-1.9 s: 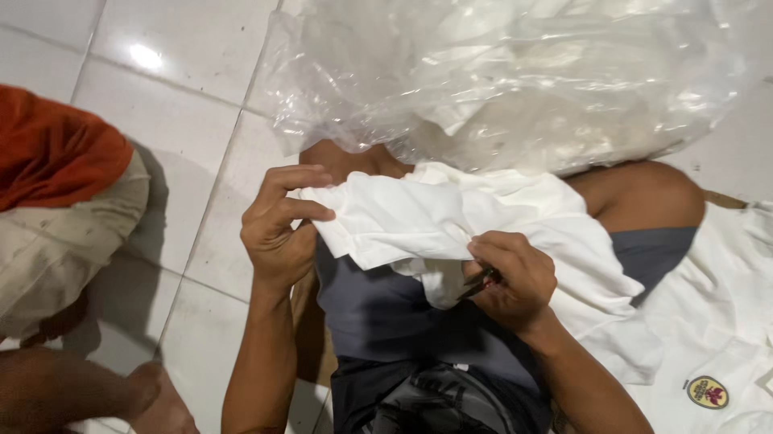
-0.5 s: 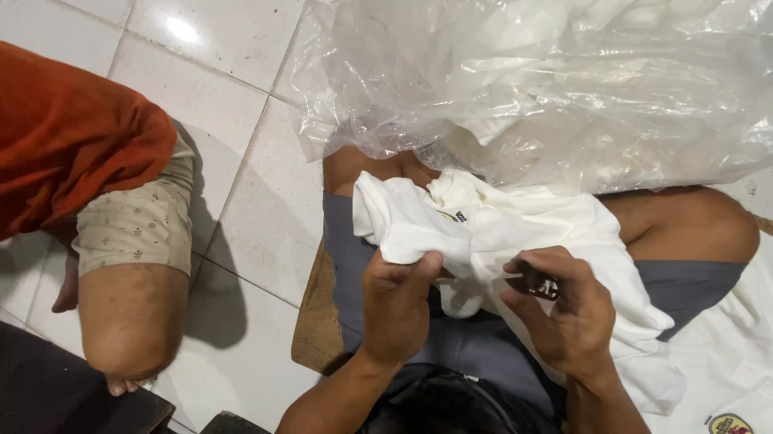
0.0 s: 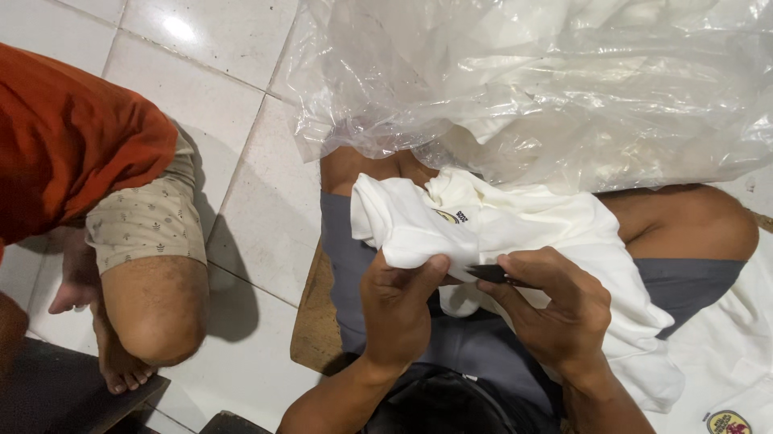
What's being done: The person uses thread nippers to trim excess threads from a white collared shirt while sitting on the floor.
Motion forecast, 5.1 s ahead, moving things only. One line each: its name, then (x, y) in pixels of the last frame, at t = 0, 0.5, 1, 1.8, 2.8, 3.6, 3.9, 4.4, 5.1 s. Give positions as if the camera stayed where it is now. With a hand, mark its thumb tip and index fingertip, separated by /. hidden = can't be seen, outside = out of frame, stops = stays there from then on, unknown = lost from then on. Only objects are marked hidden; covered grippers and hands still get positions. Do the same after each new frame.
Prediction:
white collared shirt: (507, 235) (503, 236) (502, 236) (496, 239) (518, 248) (539, 251) (540, 256) (555, 258) (546, 263)
black thread nippers: (501, 275) (494, 275) (516, 278) (517, 295) (562, 245) (598, 248) (605, 245) (664, 257) (611, 258)
left hand: (440, 258)/(441, 245) (447, 264)/(446, 253) (446, 259)/(442, 247) (402, 249)/(416, 263) (463, 201)/(455, 156) (519, 199)/(581, 171) (512, 197)/(563, 165) (524, 203)/(566, 134) (528, 213)/(569, 137)
right hand: (479, 280)/(506, 263) (474, 281)/(500, 264) (484, 287)/(512, 261) (468, 284)/(479, 266) (523, 248)/(523, 256) (564, 270)/(554, 252) (571, 263)/(565, 257) (592, 229)/(609, 211) (563, 263)/(610, 228)

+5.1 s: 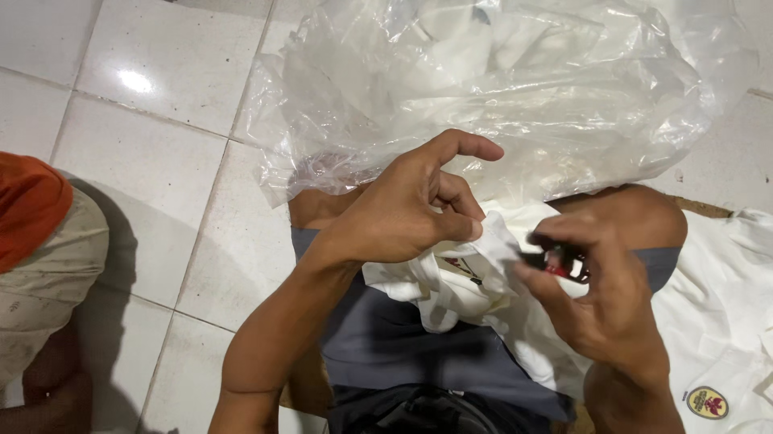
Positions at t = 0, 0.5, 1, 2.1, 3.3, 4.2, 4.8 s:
white collared shirt: (498, 275) (502, 277) (499, 275) (502, 272) (489, 242) (499, 257) (498, 257)
black thread nippers: (554, 262) (537, 252) (547, 253) (584, 228) (491, 267) (544, 287) (549, 291)
left hand: (476, 232)/(501, 162) (493, 242)/(523, 171) (495, 242)/(525, 175) (508, 237)/(509, 224) (403, 257)/(405, 254) (481, 267)/(480, 274) (494, 279)/(493, 279)
right hand: (516, 271)/(549, 235) (507, 263)/(533, 234) (515, 259)/(548, 234) (514, 237)/(531, 200) (455, 282)/(464, 270) (499, 283)/(500, 279) (503, 290)/(503, 281)

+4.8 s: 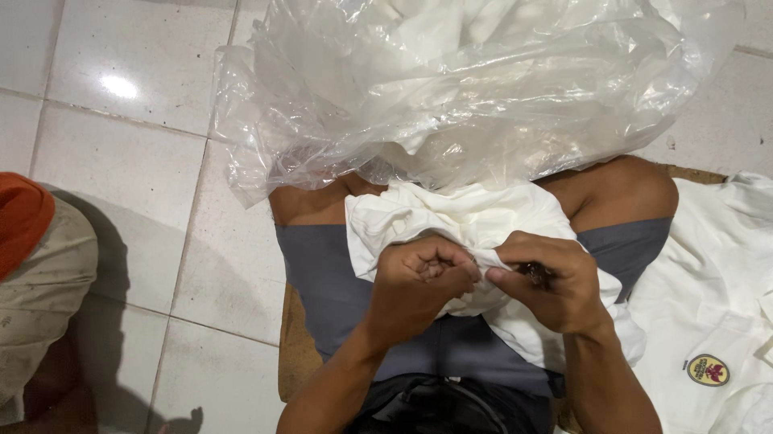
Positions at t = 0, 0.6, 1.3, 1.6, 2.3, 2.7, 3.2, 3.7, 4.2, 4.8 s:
white collared shirt: (481, 241) (494, 259) (489, 265) (493, 266) (495, 270) (494, 266) (498, 266) (498, 265) (502, 270) (501, 271)
black thread nippers: (534, 272) (533, 259) (503, 238) (506, 235) (549, 243) (548, 257) (547, 257) (550, 242) (563, 232) (539, 252)
left hand: (477, 265)/(476, 264) (488, 245)/(493, 247) (495, 246)/(495, 254) (497, 247)/(498, 254) (495, 250)/(491, 239) (489, 248)/(487, 245) (499, 237)/(501, 243) (493, 230)/(495, 239) (515, 244)/(511, 213) (493, 238)/(499, 232)
right hand: (488, 274)/(487, 265) (542, 261)/(555, 253) (522, 239)/(522, 234) (528, 239)/(525, 230) (504, 242)/(522, 210) (500, 240)/(516, 219) (543, 260)/(562, 241) (533, 247)/(549, 218) (518, 241)/(528, 208) (519, 268)/(533, 229)

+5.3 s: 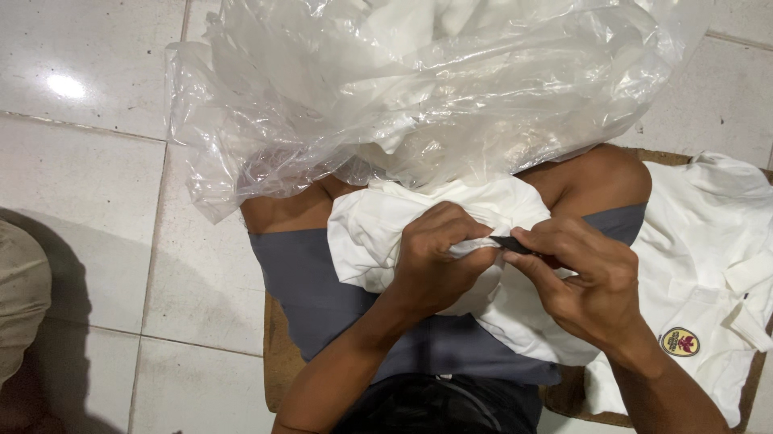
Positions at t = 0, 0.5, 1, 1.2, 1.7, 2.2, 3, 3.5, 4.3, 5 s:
white collared shirt: (486, 275) (484, 268) (474, 256) (473, 247) (479, 242) (480, 238) (484, 227) (481, 221) (479, 218) (489, 251)
black thread nippers: (517, 247) (571, 250) (529, 250) (528, 248) (530, 255) (535, 254) (524, 260) (515, 257) (522, 259) (559, 249)
left hand: (492, 240)/(488, 234) (488, 241)/(479, 234) (475, 202)/(459, 186) (463, 193)/(443, 169) (479, 230)/(474, 242) (486, 250)/(460, 213) (491, 243)/(498, 234) (495, 244)/(503, 237) (500, 255)/(509, 238) (495, 230)/(494, 228)
right hand: (506, 257)/(516, 234) (519, 267)/(535, 221) (487, 262)/(485, 243) (492, 258)/(488, 242) (489, 247)/(488, 236) (494, 244)/(496, 231) (512, 265)/(535, 246) (524, 261)/(529, 249) (518, 262)/(532, 252) (505, 239)/(532, 217)

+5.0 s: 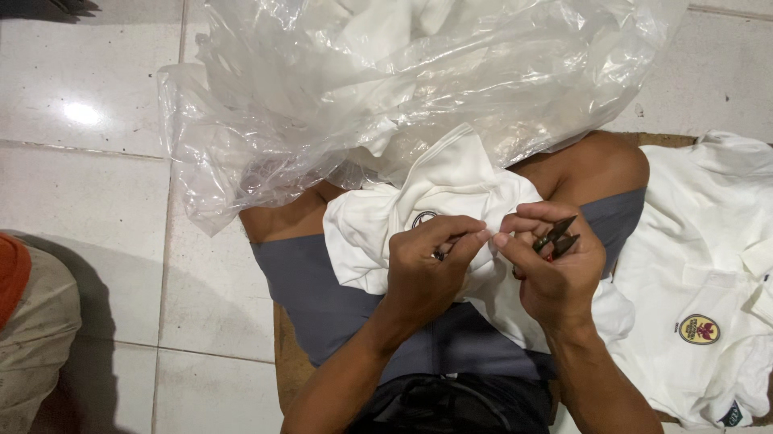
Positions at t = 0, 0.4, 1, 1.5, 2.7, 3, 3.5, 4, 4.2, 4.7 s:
white collared shirt: (481, 247) (479, 247) (486, 242) (478, 222) (491, 241) (488, 229) (473, 264) (461, 229) (455, 220) (459, 215)
black thread nippers: (553, 241) (551, 244) (519, 262) (498, 250) (541, 255) (500, 267) (524, 252) (519, 113) (512, 101) (533, 56)
left hand: (482, 226)/(482, 224) (471, 234)/(470, 234) (480, 246)/(478, 245) (482, 248)/(479, 244) (481, 236)/(471, 222) (490, 248)/(463, 204) (423, 220)/(426, 211) (250, 157)/(210, 133) (429, 249)/(408, 233) (425, 244)/(410, 204)
right hand: (497, 234)/(524, 210) (494, 236)/(526, 214) (537, 272)/(540, 264) (534, 279)/(512, 251) (510, 257)/(541, 228) (486, 269)/(495, 245) (485, 262)/(493, 230) (477, 113)/(473, 111) (464, 109)/(466, 101) (485, 76)/(491, 63)

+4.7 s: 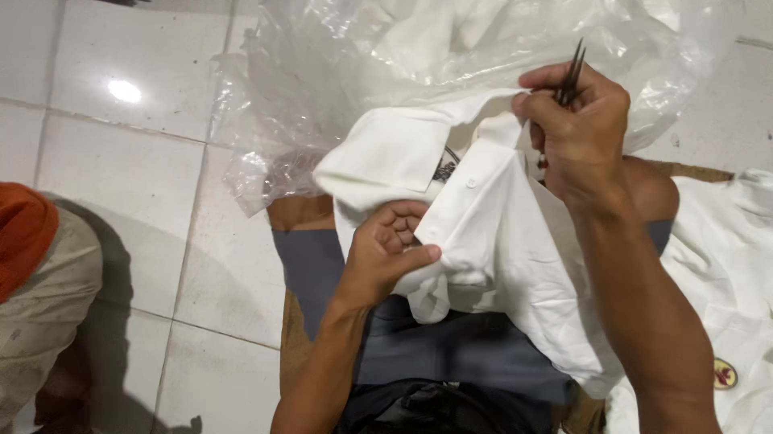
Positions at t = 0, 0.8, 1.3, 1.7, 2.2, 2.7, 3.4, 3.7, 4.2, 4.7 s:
white collared shirt: (477, 229) (456, 218) (446, 230) (443, 238) (447, 242) (452, 262) (461, 266) (466, 266) stops
black thread nippers: (569, 82) (500, 285) (515, 236) (497, 260) (490, 301) (490, 237) (482, 218) (481, 213) (485, 214) (491, 207)
left hand: (441, 253)/(431, 213) (450, 272)/(431, 224) (446, 265)/(426, 231) (437, 263)/(447, 269) (423, 281)/(433, 281) (423, 261)/(409, 228) (412, 242)/(426, 253) (430, 246)/(445, 256) (428, 250)/(438, 258) (433, 259)/(424, 272)
right hand: (518, 97)/(526, 84) (456, 252)/(454, 253) (466, 254)/(488, 233) (453, 255)/(433, 236) (457, 256)/(461, 270) (444, 240)/(438, 221) (448, 245)/(429, 224) (452, 238)/(434, 220) (455, 243)/(440, 225) (459, 238)/(446, 217)

